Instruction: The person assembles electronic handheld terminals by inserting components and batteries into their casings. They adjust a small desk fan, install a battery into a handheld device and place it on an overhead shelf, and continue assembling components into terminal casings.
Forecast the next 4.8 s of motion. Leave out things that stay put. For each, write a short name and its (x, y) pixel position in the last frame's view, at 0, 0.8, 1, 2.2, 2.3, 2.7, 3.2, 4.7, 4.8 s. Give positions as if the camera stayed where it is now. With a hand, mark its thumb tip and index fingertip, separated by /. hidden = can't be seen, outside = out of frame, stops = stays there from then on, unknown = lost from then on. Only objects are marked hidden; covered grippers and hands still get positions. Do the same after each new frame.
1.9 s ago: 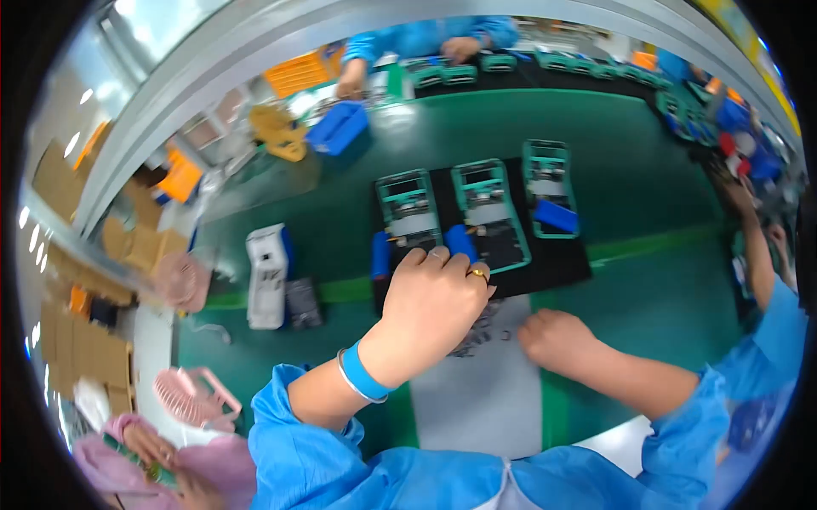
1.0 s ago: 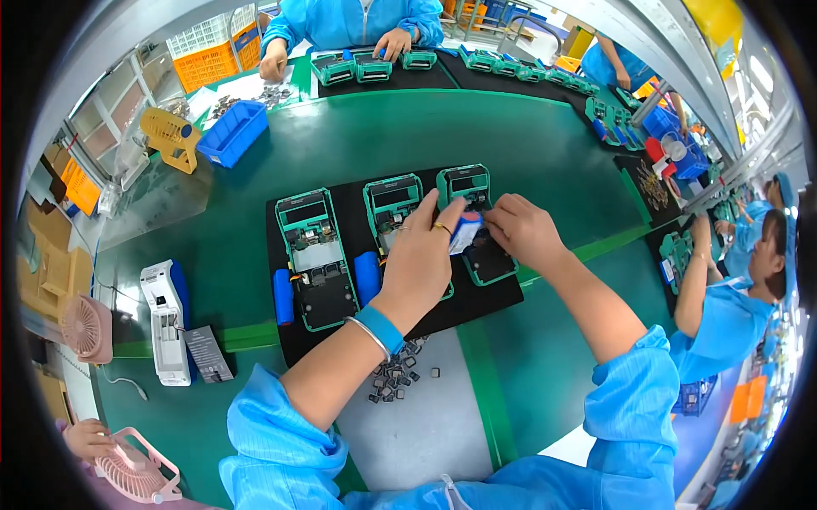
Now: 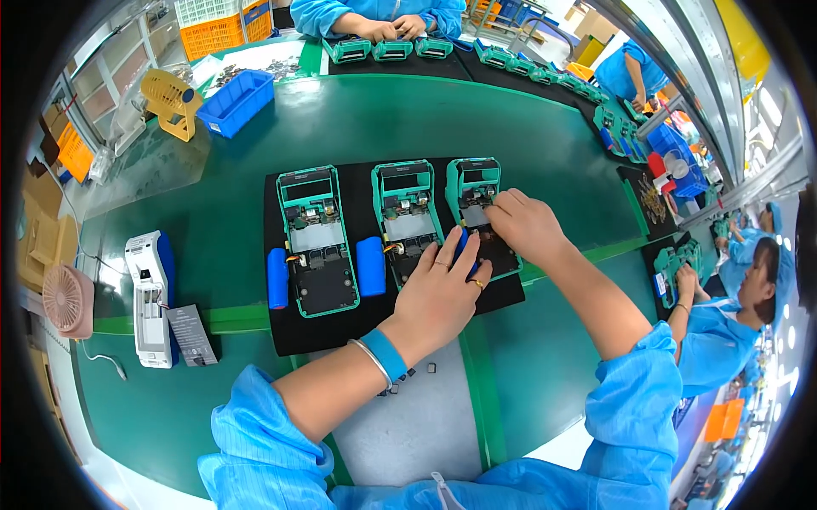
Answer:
yellow desk fan: (171, 102) (171, 102) (171, 102) (171, 102) (171, 102) (171, 102) (171, 102) (127, 115) (124, 121)
black tray with three green terminal casings: (398, 242) (398, 242) (398, 242) (400, 252) (399, 255) (405, 255) (413, 256) (356, 240) (356, 240)
blue battery pack: (465, 250) (462, 240) (467, 250) (455, 279) (454, 288) (464, 278) (471, 274) hidden hidden
left hand: (469, 291)/(485, 262) (470, 288)/(483, 255) (465, 274)/(471, 244) (281, 253)/(288, 239) (278, 254)/(290, 241) (281, 290)/(295, 262) (239, 286)/(274, 251) (108, 147)/(119, 139) (97, 167)/(108, 157)
right hand: (498, 226)/(501, 221) (499, 207)/(506, 192) (500, 220)/(506, 205) (526, 315)/(528, 300) (529, 325)/(531, 311) (536, 325)/(545, 314) (473, 295)/(498, 274) (185, 280)/(178, 273) (165, 239)/(160, 229)

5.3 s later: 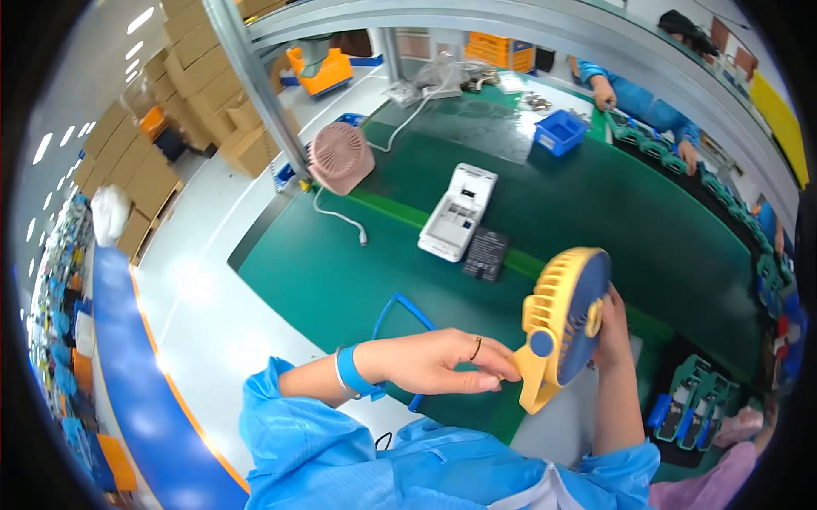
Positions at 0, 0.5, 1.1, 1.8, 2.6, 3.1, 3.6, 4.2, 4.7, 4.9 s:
yellow desk fan: (564, 321) (640, 368) (609, 349) (506, 282) (510, 254) hidden hidden (443, 247) (389, 166) (404, 140)
white charging cable: (336, 214) (338, 216) (341, 219) (348, 219) (354, 226) (347, 235) (340, 237) (350, 195) hidden hidden
left hand: (488, 382)/(512, 370) (344, 248)/(347, 237) (413, 254)/(431, 232) (434, 259)/(438, 249) (429, 252)/(427, 241) (432, 262)/(426, 245) (435, 270)/(431, 256) (363, 243)/(376, 229) (370, 193)/(351, 161) (387, 159)/(369, 131)
right hand: (600, 289)/(585, 272) (663, 337)/(624, 303) (622, 341)/(585, 319) (515, 256)/(486, 246) (503, 238)/(482, 229) unknown

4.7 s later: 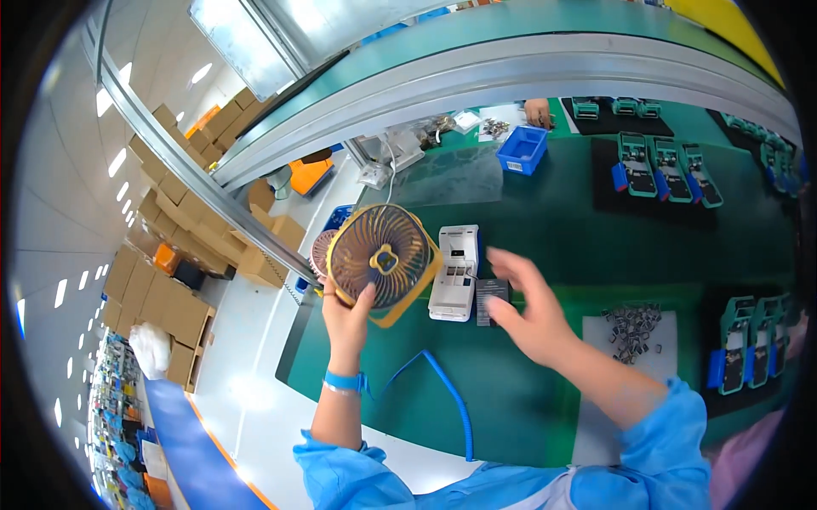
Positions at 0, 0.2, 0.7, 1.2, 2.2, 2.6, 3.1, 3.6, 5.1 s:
yellow desk fan: (380, 259) (389, 227) (385, 199) (394, 194) stops
black tray with three green terminal casings: (664, 173) (664, 173) (664, 173) (664, 173) (664, 173) (664, 173) (664, 173) (658, 184) (627, 239)
left hand: (375, 287)/(351, 264) (383, 249)/(358, 230) (403, 215)/(362, 211) (592, 391)/(609, 366) (616, 411)/(637, 387) (627, 406)/(644, 378) (597, 207)/(584, 191) (596, 204)/(580, 198) (600, 288)/(596, 258)
right hand: (489, 308)/(495, 258) (553, 367)/(552, 337) (532, 418)/(523, 402) (519, 476)/(509, 462) (661, 406)/(662, 394) (681, 370)/(681, 355) (716, 206)/(728, 202) (697, 208)/(707, 206) (669, 352)/(672, 350)

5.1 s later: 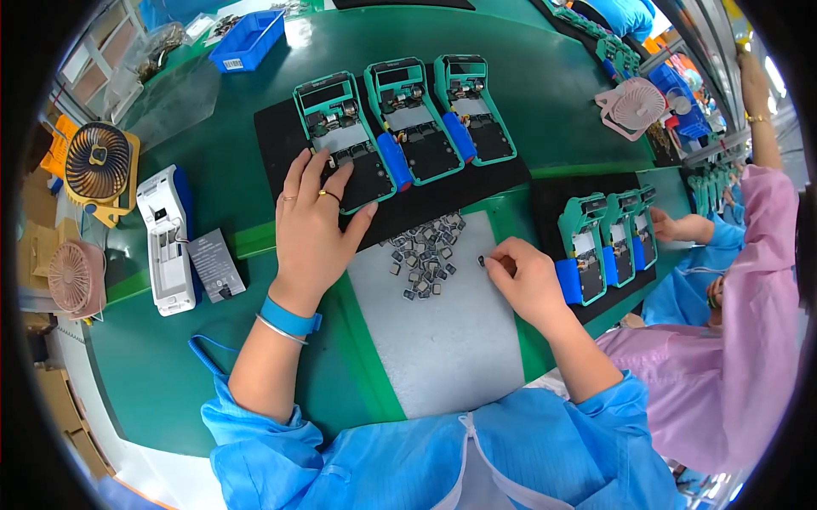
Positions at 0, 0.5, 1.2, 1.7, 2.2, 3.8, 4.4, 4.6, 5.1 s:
left hand: (363, 206)/(348, 166) (371, 205)/(353, 166) (380, 205)/(360, 168) (381, 208)/(362, 173) (359, 201)/(344, 168) (432, 196)/(421, 155) (430, 195)/(420, 153) stops
right hand: (492, 267)/(494, 263) (488, 257)/(491, 253) (374, 128)/(376, 127) (373, 121)/(369, 116) (453, 251)/(454, 243) (431, 130)/(430, 124) (428, 119)/(422, 111) (426, 117)/(423, 110) (479, 231)/(475, 222)

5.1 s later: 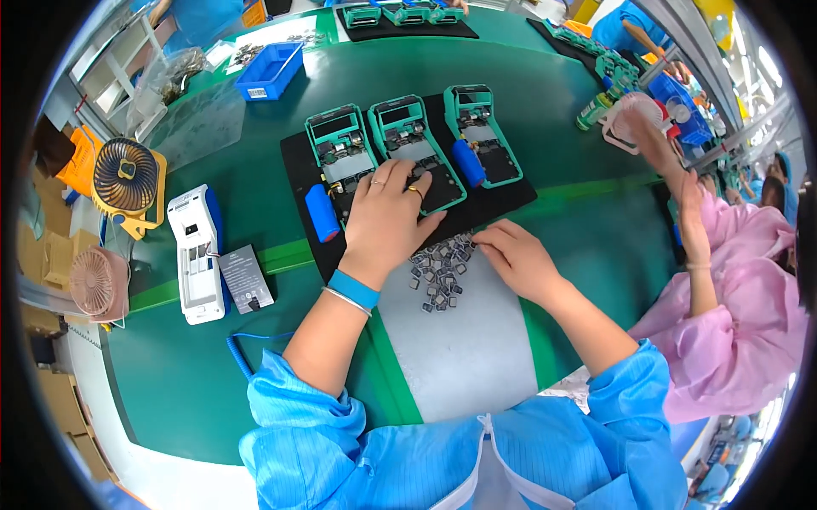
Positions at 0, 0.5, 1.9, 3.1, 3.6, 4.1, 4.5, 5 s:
black tray with three green terminal casings: (408, 163) (408, 163) (408, 163) (408, 163) (408, 163) (408, 163) (408, 163) (428, 175)
left hand: (436, 214)/(426, 177) (426, 216)/(419, 179) (494, 197)/(491, 169) (468, 196)/(469, 166) (459, 160)/(454, 131) (308, 95)/(302, 121) (263, 174)/(256, 194) (305, 155)/(319, 174)
right hand: (484, 248)/(481, 241) (490, 246)/(493, 243) (490, 146)/(492, 142) (451, 145)/(449, 140) (517, 213)/(508, 208) (517, 243)/(507, 229) (529, 200)/(529, 184) (555, 210)/(556, 199)

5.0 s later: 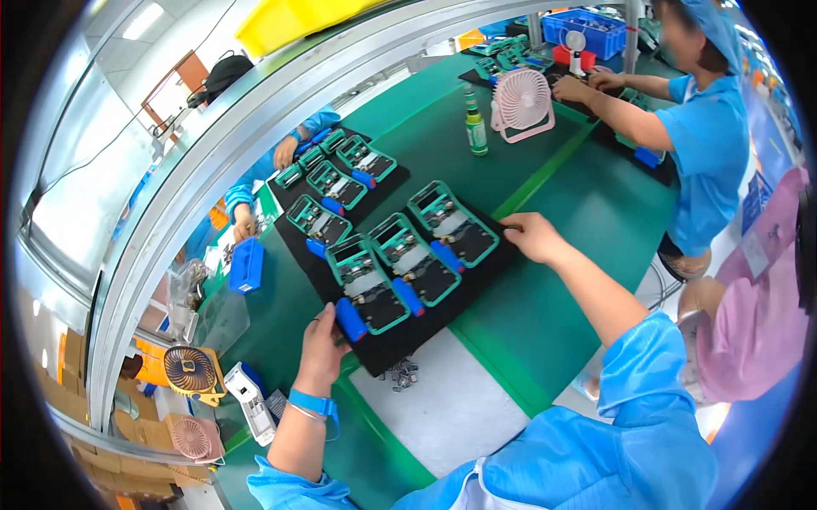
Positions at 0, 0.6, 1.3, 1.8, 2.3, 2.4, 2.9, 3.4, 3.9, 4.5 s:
black tray with three green terminal casings: (337, 191) (337, 191) (337, 191) (245, 225) (254, 272) (257, 286) stops
left hand: (331, 303)/(346, 308) (351, 315)/(362, 307) (234, 308)/(225, 302) (242, 274)/(214, 278) (261, 341)/(228, 334) (269, 358)/(233, 349) (272, 356)/(237, 335) (271, 351)/(238, 332) stops
right hand: (509, 232)/(506, 223) (488, 268)/(504, 248) (266, 252)/(275, 232) (281, 210)/(298, 191) (298, 266)/(311, 249) (306, 279)/(317, 260) (303, 352)/(298, 348) (318, 347)/(307, 348) (308, 346)/(305, 345) (248, 310)/(246, 310)

